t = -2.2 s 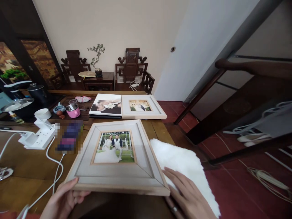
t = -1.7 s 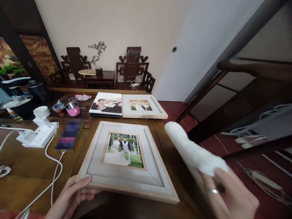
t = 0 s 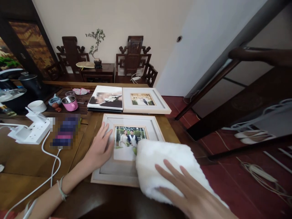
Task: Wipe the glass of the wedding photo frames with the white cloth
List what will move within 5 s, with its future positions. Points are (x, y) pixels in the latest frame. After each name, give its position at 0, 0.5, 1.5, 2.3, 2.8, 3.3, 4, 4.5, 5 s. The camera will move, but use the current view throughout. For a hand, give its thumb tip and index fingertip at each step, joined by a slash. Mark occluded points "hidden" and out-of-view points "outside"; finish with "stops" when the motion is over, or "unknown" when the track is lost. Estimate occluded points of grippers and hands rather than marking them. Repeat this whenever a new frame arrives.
white cloth: (168, 172) (158, 132) (162, 172) (156, 168) (146, 118) (140, 170) (141, 160) (138, 166) (175, 137)
left hand: (112, 141)/(114, 131) (105, 140)/(112, 129) (109, 138)/(113, 127) (109, 138)/(112, 128) (109, 138)/(112, 128) (109, 138)/(113, 128) (110, 136)/(110, 124) (105, 140)/(112, 127) (104, 143)/(113, 128)
right hand: (176, 194)/(152, 189) (164, 150)/(144, 141) (161, 192)/(141, 188) (155, 186)/(135, 185) (149, 131)/(130, 123) (137, 197)/(123, 196) (149, 189)/(125, 188) (130, 194)/(116, 189) (182, 152)/(154, 148)

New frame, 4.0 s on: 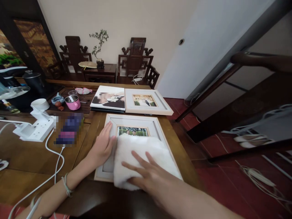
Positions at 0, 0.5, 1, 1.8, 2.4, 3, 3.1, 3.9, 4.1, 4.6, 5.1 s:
white cloth: (144, 160) (140, 166) (177, 138) (172, 126) (165, 128) (158, 163) (157, 143) (157, 145) (158, 122) (153, 171) (148, 137)
left hand: (114, 136)/(113, 123) (108, 139)/(115, 127) (106, 142)/(115, 128) (106, 142)/(116, 130) (106, 141)/(116, 129) (107, 140)/(115, 127) (106, 140)/(115, 127) (106, 139)/(117, 126) (106, 139)/(115, 126) (110, 137)/(116, 128) (111, 138)/(116, 128)
right hand: (152, 188)/(127, 186) (132, 192)/(119, 187) (184, 153)/(156, 148) (175, 136)/(155, 135) (166, 143)/(148, 132) (152, 183)/(137, 178) (152, 157)/(137, 149) (154, 161)/(135, 154) (156, 134)/(140, 124) (150, 190)/(132, 192) (150, 154)/(131, 150)

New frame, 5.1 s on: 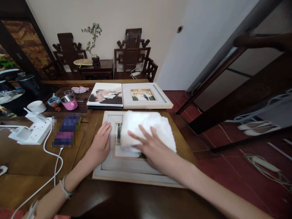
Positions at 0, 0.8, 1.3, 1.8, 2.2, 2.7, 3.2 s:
white cloth: (147, 133) (142, 129) (144, 131) (147, 163) (135, 122) (134, 154) (132, 136)
left hand: (109, 136)/(114, 126) (107, 138)/(114, 126) (106, 138)/(114, 126) (107, 138)/(113, 126) (110, 135)/(114, 125) (109, 133)/(109, 122) (109, 134)/(110, 121)
right hand: (150, 150)/(130, 147) (144, 146)/(126, 141) (148, 147)/(128, 142) (141, 187)/(128, 188) (133, 141)/(120, 138) (130, 186)/(117, 176) (126, 162)/(113, 151)

